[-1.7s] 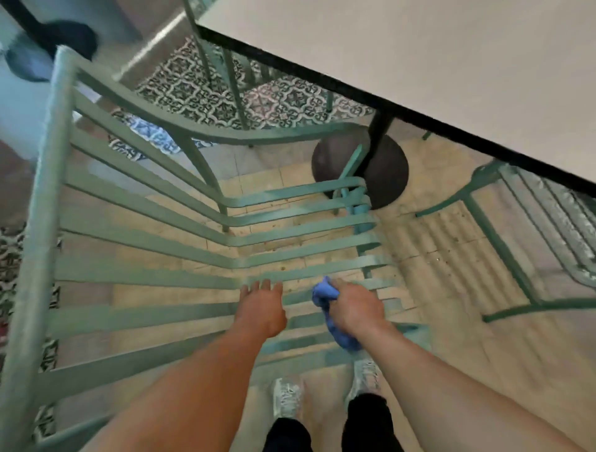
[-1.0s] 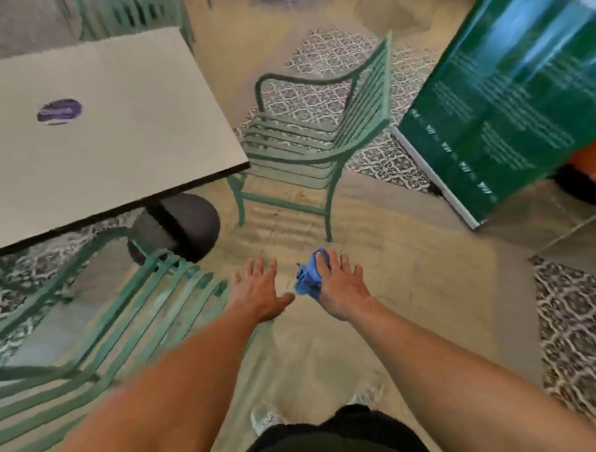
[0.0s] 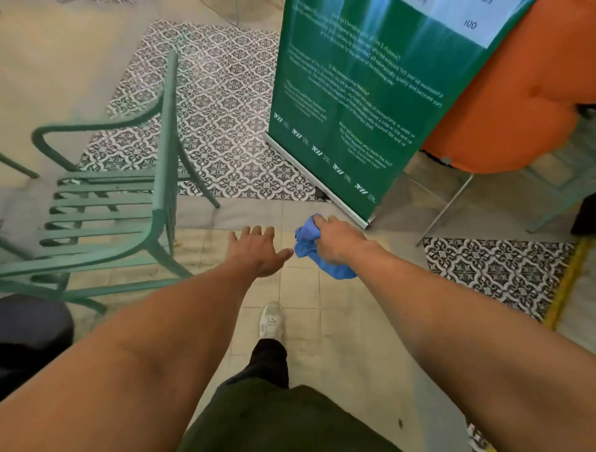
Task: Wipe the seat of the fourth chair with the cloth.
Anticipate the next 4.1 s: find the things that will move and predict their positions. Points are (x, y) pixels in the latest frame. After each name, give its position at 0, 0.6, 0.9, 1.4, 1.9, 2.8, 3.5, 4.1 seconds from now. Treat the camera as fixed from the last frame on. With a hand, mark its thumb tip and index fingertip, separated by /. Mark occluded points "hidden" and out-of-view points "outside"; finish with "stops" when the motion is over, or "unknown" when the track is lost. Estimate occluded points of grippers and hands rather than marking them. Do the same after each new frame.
blue cloth: (317, 249) (283, 112) (271, 76) (213, 35) (86, 47) (76, 138) (74, 259) (56, 254)
left hand: (290, 249)/(270, 228) (264, 110)/(244, 106) (257, 71)/(236, 76) (201, 31)/(182, 42) (80, 56)/(65, 74) (99, 136)/(116, 155) (149, 227)/(159, 236) (147, 225)/(158, 235)
right hand: (319, 243)/(317, 219) (283, 108)/(276, 91) (274, 71)/(261, 62) (218, 33)/(200, 28) (84, 43)/(58, 49) (74, 135)/(71, 155) (94, 254)/(78, 270) (68, 240)/(55, 256)

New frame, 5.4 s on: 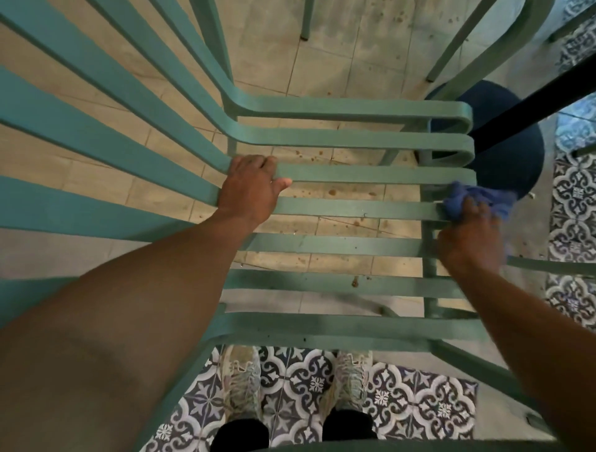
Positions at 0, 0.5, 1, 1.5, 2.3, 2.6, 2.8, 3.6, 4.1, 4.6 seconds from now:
blue cloth: (479, 201) (429, 223) (260, 258) (248, 298) (236, 303) (383, 268) (235, 269) (228, 259) (359, 191) (389, 212)
left hand: (288, 177)/(271, 159) (290, 176)/(273, 164) (289, 178)/(272, 166) (290, 176)/(273, 162) (288, 176)/(272, 165) (288, 175)/(271, 163) (289, 175)/(271, 165) (288, 175)/(271, 165) (288, 175)/(272, 159) (301, 191)/(286, 159)
right hand: (447, 234)/(461, 205) (428, 267)/(422, 231) (243, 279)/(242, 245) (218, 346)/(223, 314) (250, 323)/(238, 290) (395, 256)/(404, 248) (242, 248)/(251, 229) (236, 238)/(242, 221) (360, 193)/(373, 178) (404, 193)/(410, 181)

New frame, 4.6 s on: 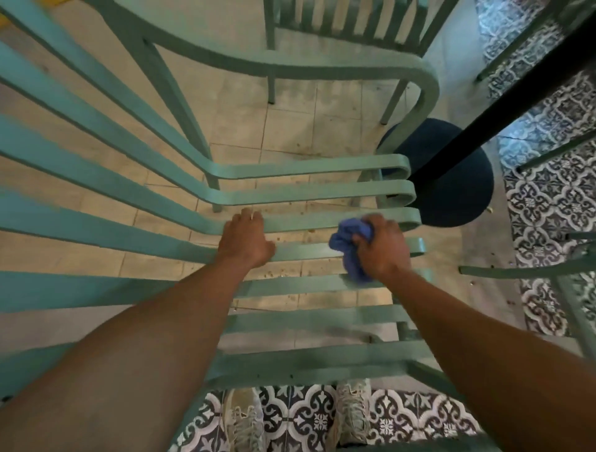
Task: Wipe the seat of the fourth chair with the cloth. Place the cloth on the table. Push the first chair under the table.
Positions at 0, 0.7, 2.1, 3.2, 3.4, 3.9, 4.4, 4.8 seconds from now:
blue cloth: (353, 247) (572, 309) outside outside stops
green slatted armchair: (279, 252) (279, 252) (279, 252) (279, 252) (279, 252) (284, 247) (289, 248) (293, 241)
left hand: (275, 240)/(260, 214) outside outside unknown
right hand: (359, 231)/(364, 220) outside outside unknown

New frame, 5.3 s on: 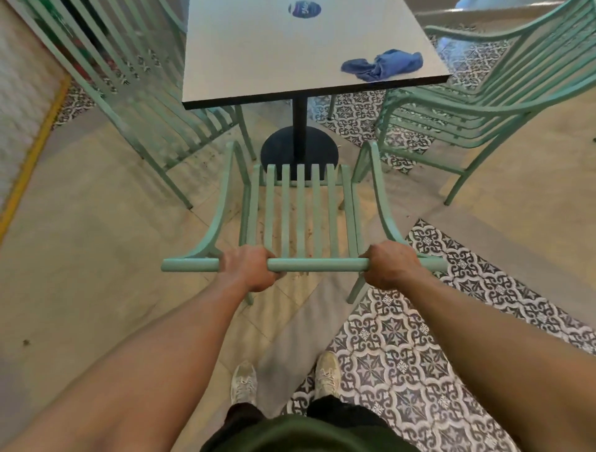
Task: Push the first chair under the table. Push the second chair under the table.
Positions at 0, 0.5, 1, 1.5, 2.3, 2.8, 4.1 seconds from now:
green slatted armchair: (301, 228) (304, 203) (301, 176) (303, 173) (390, 134) stops
left hand: (285, 269)/(274, 264) (301, 230)/(286, 227) (295, 194)/(284, 191) (293, 192)/(282, 187) (392, 283)/(388, 255) (552, 283)/(535, 258) outside
right hand: (367, 265)/(357, 260) (377, 216)/(370, 213) (367, 181)/(364, 181) (370, 181)/(368, 179) (414, 281)/(440, 272) (583, 302)/outside outside

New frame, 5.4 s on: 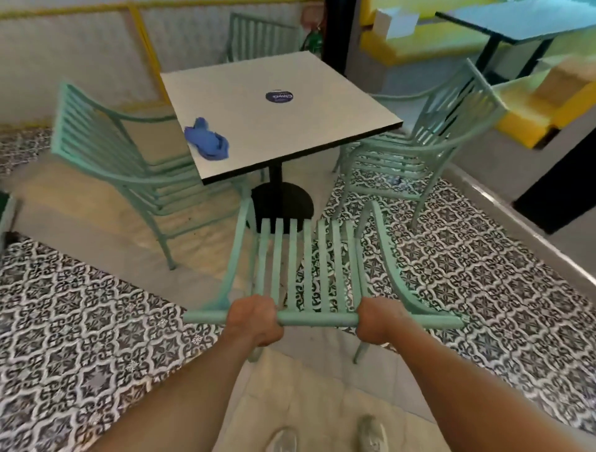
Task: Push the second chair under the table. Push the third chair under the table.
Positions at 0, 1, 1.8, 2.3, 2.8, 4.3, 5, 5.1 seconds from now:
green slatted armchair: (312, 280) (346, 300) (322, 249) (309, 232) (308, 227) (427, 121) stops
left hand: (275, 325)/(270, 314) (363, 377)/(340, 367) (334, 284)/(315, 285) (320, 254)/(302, 256) (314, 249)/(296, 251) (403, 277)/(391, 240) (563, 230)/(537, 213) (581, 216)/(554, 198)
right hand: (360, 325)/(363, 318) (448, 335)/(422, 327) (399, 256)/(393, 253) (378, 228)/(375, 226) (372, 224)/(370, 219) (405, 259)/(414, 233) (583, 235)/(590, 228) outside

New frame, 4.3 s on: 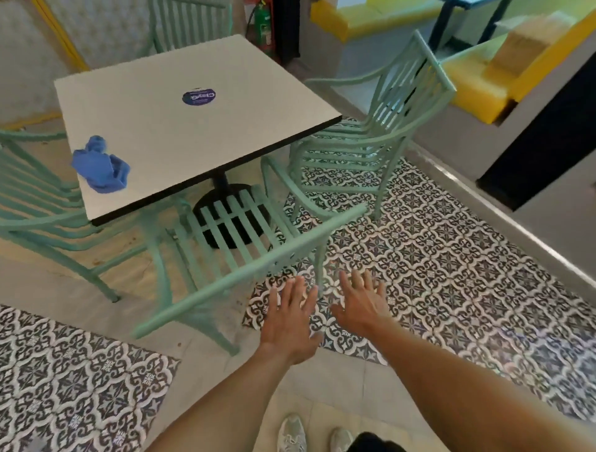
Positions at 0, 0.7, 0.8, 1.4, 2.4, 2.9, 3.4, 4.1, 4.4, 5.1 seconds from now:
green slatted armchair: (372, 130) (372, 130) (372, 130) (372, 130) (372, 130) (369, 116) (367, 117) (350, 110) (339, 112) (316, 113)
left hand: (326, 326)/(312, 279) (508, 237)/(482, 216) (527, 219)/(499, 197) (529, 131)/(502, 122) (457, 51)/(433, 47) (436, 75)/(415, 77) (430, 71)/(419, 78) (404, 56)/(394, 63) (391, 54)/(381, 60) (372, 55)/(365, 62)
right hand: (331, 299)/(342, 263) (529, 243)/(538, 230) (545, 223)/(553, 210) (544, 135)/(545, 126) (453, 47)/(436, 34) (429, 57)/(406, 54) (414, 50)/(406, 57) (384, 40)/(377, 48) (370, 38)/(363, 48) (349, 40)/(343, 48)

